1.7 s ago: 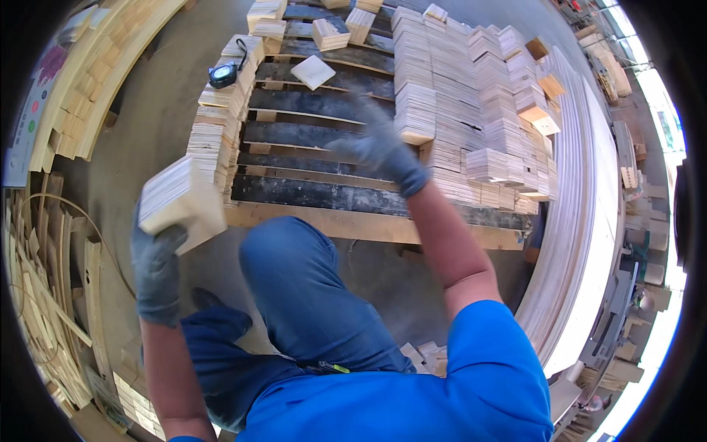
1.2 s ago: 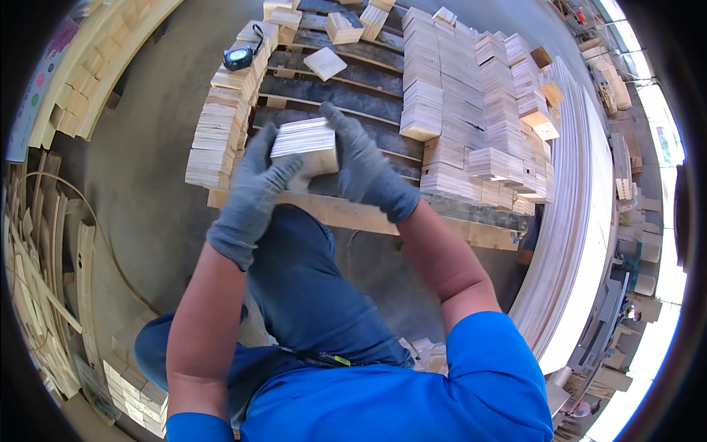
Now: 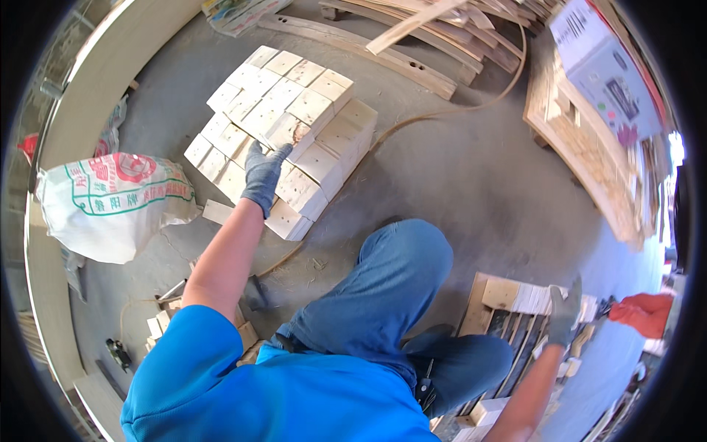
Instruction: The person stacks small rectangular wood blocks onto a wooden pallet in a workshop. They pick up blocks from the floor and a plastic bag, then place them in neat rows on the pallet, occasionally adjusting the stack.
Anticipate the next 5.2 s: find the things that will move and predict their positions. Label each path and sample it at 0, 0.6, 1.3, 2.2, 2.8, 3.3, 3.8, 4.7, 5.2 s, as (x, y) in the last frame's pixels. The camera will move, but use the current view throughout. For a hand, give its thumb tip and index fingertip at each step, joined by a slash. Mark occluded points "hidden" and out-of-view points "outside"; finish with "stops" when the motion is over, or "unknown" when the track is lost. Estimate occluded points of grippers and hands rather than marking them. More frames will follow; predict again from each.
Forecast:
layered plywood block: (331, 87) (331, 87) (416, 81) (530, 320) (499, 299) (509, 299) (530, 294) (535, 337) (522, 336)
pair of knotted plywood blocks: (298, 122) (295, 129) (350, 134) (479, 339) (453, 332) (454, 328) (478, 321) (294, 128) (297, 133)
left hand: (291, 151)/(258, 144) (283, 145)/(282, 148) (320, 150)/(317, 134) (465, 349)/(474, 330) (455, 343)/(463, 334) (463, 317)/(459, 322) (483, 316)/(480, 316) (293, 150)/(279, 121) (293, 154)/(278, 122)
right hand: (553, 288)/(575, 277) (339, 77)/(357, 76) (415, 92)/(431, 71) (536, 318)/(537, 312) (508, 295)/(508, 293) (519, 294)/(519, 292) (542, 303)/(540, 296) (549, 342)/(552, 339) (537, 336)/(538, 332)

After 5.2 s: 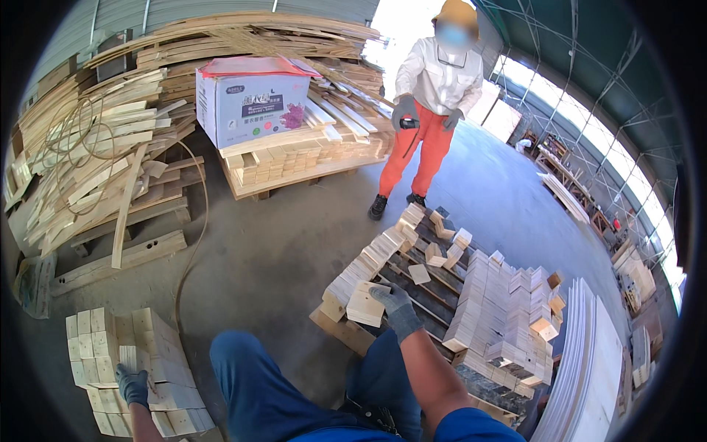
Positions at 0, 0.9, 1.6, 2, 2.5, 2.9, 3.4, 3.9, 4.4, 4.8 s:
layered plywood block: (366, 304) (403, 316) (426, 392) (454, 353) stops
pair of knotted plywood blocks: (130, 360) hidden (141, 282) (243, 264) (311, 273) (349, 278) (393, 247) (382, 232) (427, 239) (455, 259)
left hand: (142, 376)/(116, 363) (136, 359)/(117, 360) (146, 288)/(130, 271) (247, 266)/(228, 245) (312, 277)/(295, 251) (351, 276)/(339, 263) (395, 243)/(389, 239) (383, 227)/(378, 228) (428, 237)/(422, 232) (455, 256)/(447, 252)
right hand: (372, 290)/(374, 286) (411, 311)/(413, 303) (439, 387)/(433, 390) (459, 362)/(460, 371) (422, 352)/(433, 345) (418, 333)/(430, 326) (406, 259)/(405, 250) (421, 295)/(428, 295) (475, 324)/(483, 328) (484, 304)/(499, 306)

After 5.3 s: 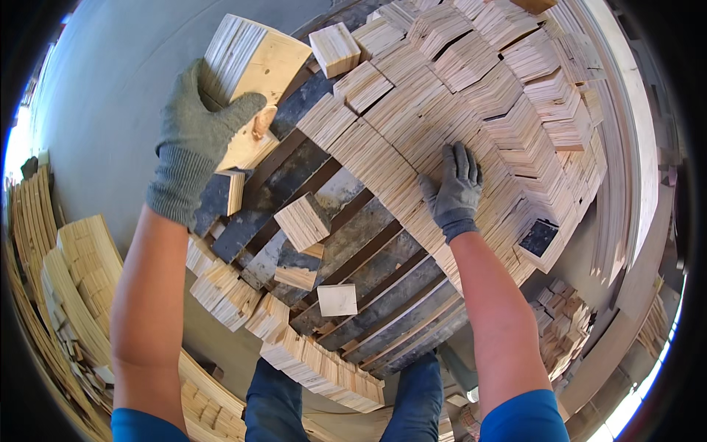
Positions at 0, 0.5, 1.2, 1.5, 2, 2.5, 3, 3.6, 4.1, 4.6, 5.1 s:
pair of knotted plywood blocks: (252, 88) (407, 103) (401, 113) stops
layered plywood block: (335, 50) (335, 50) (341, 47) (337, 58) (331, 56) (348, 56) stops
layered plywood block: (252, 141) (252, 141) (252, 141) (252, 141) (252, 141) (252, 141) (258, 135) (265, 154) (310, 77) (318, 77) (314, 83)
left hand: (261, 107)/(216, 69) (411, 133)/(388, 82) (319, 62)/(334, 17) (307, 63)/(332, 32) (325, 75)/(305, 52) (346, 60)/(326, 49) (257, 145)/(243, 99) (263, 167)/(245, 128) (317, 89)/(286, 59) (310, 92)/(287, 76) (232, 213)/(216, 158)

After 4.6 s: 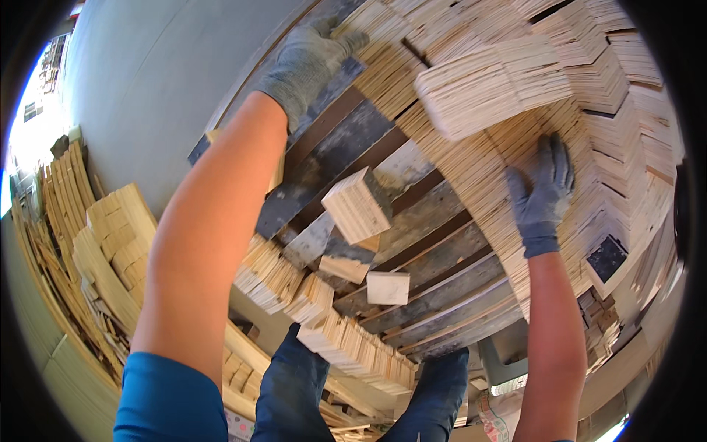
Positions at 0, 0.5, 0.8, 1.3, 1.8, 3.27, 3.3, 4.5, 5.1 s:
black-faced plywood block: (262, 166) (261, 165) (263, 168) (255, 84) outside hidden hidden hidden hidden
black-faced plywood block: (204, 149) (204, 149) (204, 149) (204, 149) (204, 149) (204, 149) (211, 140) hidden outside
left hand: (365, 44)/(333, 23) (269, 190)/(248, 126) (260, 201)/(264, 135) (255, 89)/(241, 54) outside (233, 148)/(203, 96) (230, 164)/(203, 110) outside (388, 215)/(322, 178)

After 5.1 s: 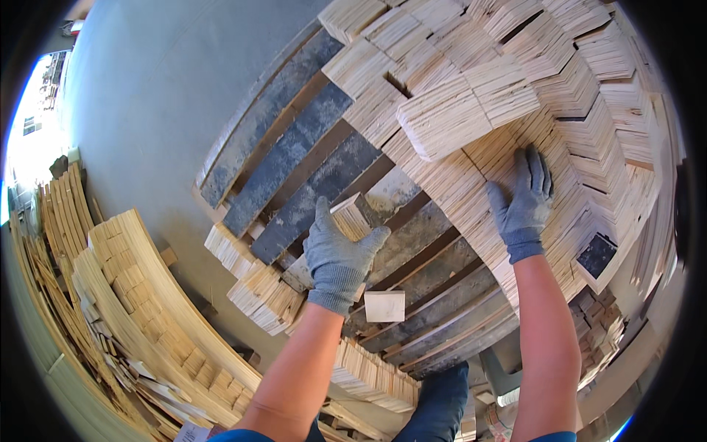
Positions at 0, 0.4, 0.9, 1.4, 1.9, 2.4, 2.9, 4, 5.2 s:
dark-faced plywood block: (355, 219) (318, 182) (317, 41) stops
black-faced plywood block: (346, 273) (346, 273) (346, 273) (346, 273) (351, 268) (301, 224) (317, 119) outside outside
left hand: (381, 235)/(318, 204) (327, 202)/(272, 156) (318, 44)/(294, 18) (317, 31)/(321, 23) (368, 298)/(342, 251) (317, 251)/(276, 201) (334, 156)/(280, 89) outside (497, 83)/outside

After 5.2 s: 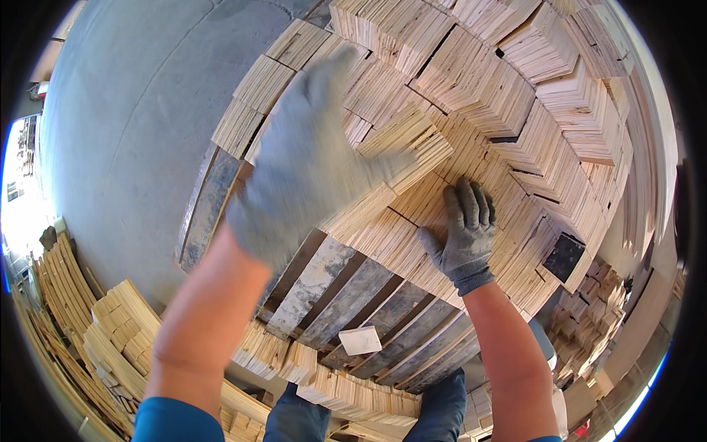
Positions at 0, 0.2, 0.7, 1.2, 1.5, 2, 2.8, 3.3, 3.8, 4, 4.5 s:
pair of knotted plywood blocks: (389, 168) (381, 172) (377, 153) (343, 120) (286, 65) (305, 54) (281, 82) hidden hidden hidden hidden
left hand: (395, 146)/(344, 47) (391, 219)/(369, 123) (395, 185)/(376, 113) (365, 156)/(328, 82) (305, 79)/(264, 23) (320, 64)/(282, 18) (302, 53)/(250, 5) (275, 355)/(256, 338) (331, 416)/(314, 405) (321, 418)/(303, 405) (276, 378)/(283, 366)
right hand: (427, 229)/(451, 189) (425, 231)/(449, 190) (422, 227)/(445, 186) (424, 225)/(447, 185) (424, 227)/(447, 186) (425, 228)/(447, 188) (429, 220)/(450, 182) (435, 207)/(453, 171) (387, 278)/(407, 231) (368, 339)/(360, 307) (366, 335)/(374, 323)

